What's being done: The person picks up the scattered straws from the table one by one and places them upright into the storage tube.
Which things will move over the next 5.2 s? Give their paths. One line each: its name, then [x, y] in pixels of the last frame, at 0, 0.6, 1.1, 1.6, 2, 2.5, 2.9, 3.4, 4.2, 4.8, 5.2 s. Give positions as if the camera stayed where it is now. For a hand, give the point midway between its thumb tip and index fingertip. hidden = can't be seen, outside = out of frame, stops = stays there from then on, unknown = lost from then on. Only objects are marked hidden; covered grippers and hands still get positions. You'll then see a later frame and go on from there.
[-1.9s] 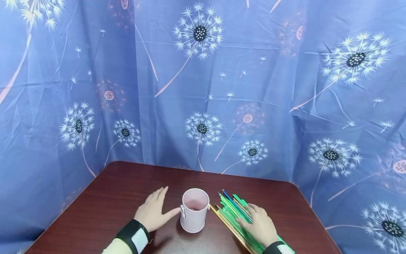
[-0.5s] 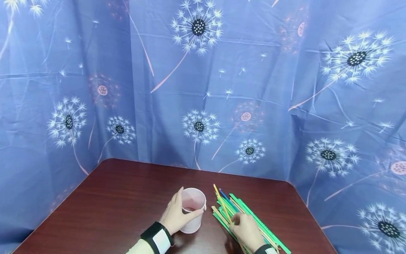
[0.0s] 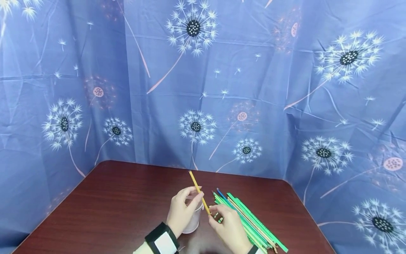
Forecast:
yellow straw: [204, 202] [193, 188] [182, 182] [175, 180] [171, 180] [176, 190] [173, 185] stops
green and tan wrapped straw pair: hidden hidden hidden hidden hidden hidden hidden [224, 225] [210, 203] [204, 209] [195, 198]
left hand: [204, 191] [184, 174] [177, 176] [167, 171] [165, 171] [178, 189] [178, 200] [185, 209] [202, 205] [204, 203] [191, 190]
right hand: [211, 214] [225, 219] [235, 237] [233, 239] [234, 240] [235, 240] [234, 239] [233, 239] [217, 217] [209, 218] [216, 214]

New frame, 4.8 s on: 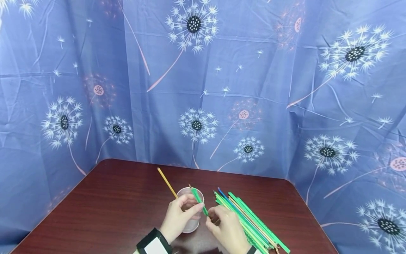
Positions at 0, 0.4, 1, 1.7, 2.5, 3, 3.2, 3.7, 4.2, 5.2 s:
green and tan wrapped straw pair: [204, 210] [194, 197] [169, 183] [171, 194] stops
tan paper-wrapped straw: hidden hidden [227, 222] [226, 228] [224, 232] [222, 215] [219, 209] [203, 210] [199, 209] [163, 192]
left hand: [204, 203] [191, 189] [161, 177] [171, 189] [178, 198] [186, 205] [193, 205] [204, 205] [200, 204] [158, 186]
right hand: [210, 218] [217, 214] [235, 231] [240, 237] [237, 242] [227, 223] [223, 218] [208, 220] [208, 220] [237, 224]

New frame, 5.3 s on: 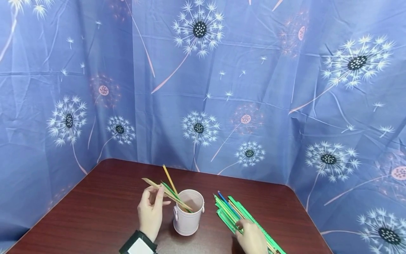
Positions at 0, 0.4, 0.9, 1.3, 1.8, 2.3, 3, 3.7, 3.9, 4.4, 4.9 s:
green wrapped straw: hidden [230, 225] [225, 231] [225, 226] [216, 213] [200, 218] [183, 197] [175, 198] [176, 199] [174, 199] [173, 198]
left hand: [163, 189] [171, 194] [175, 201] [175, 203] [189, 212] [199, 211] [174, 189] [177, 195] [179, 199] [175, 199] [178, 207]
right hand: [238, 230] [241, 237] [239, 246] [237, 240] [224, 226] [210, 230] [228, 235] [242, 240] [245, 240] stops

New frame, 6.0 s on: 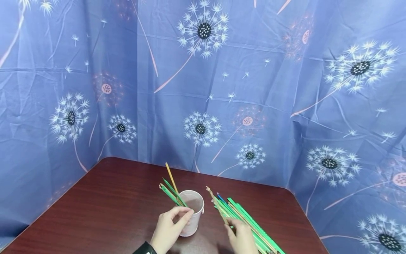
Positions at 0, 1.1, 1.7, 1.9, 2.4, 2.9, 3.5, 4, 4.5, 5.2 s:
tan paper-wrapped straw: [220, 210] [188, 203] [167, 195] [169, 198] [176, 204] stops
green wrapped straw: hidden hidden [232, 227] [232, 228] [231, 230] [233, 234] [229, 226] [206, 222] [202, 221] [173, 193]
left hand: [195, 212] [181, 195] [160, 188] [164, 192] [179, 202] [181, 207] [195, 217] [205, 215] [201, 210] [172, 191]
right hand: [227, 223] [216, 220] [236, 236] [236, 239] [238, 239] [243, 249] [231, 233] [208, 229] [209, 231] [251, 239]

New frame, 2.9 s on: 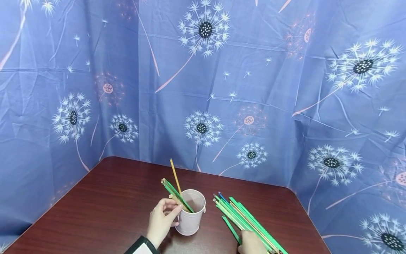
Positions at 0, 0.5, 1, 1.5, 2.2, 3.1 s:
green wrapped straw: [234, 233] [231, 225] [208, 221] [204, 220] [175, 192] [181, 203]
left hand: [183, 206] [197, 217] [207, 215] [202, 209] [174, 190] [185, 208]
right hand: [244, 248] [233, 232] [210, 228] [210, 230] [253, 238] [252, 241]

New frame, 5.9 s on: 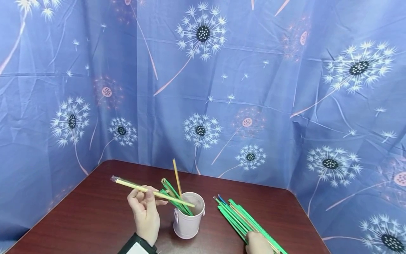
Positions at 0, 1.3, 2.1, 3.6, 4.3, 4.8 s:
yellow-green straw in clear wrapper: [154, 192] [172, 200] [170, 193] stops
green wrapped straw: [235, 225] [235, 226] [211, 211] [167, 193] [177, 200] [176, 200]
thin green straw: [230, 214] [230, 214] [230, 214] [230, 214] [234, 221] [230, 208]
left hand: [149, 189] [174, 203] [199, 214] [161, 189] [178, 200] [180, 205]
right hand: [250, 247] [247, 245] [215, 225] [252, 236] [253, 242] [244, 232]

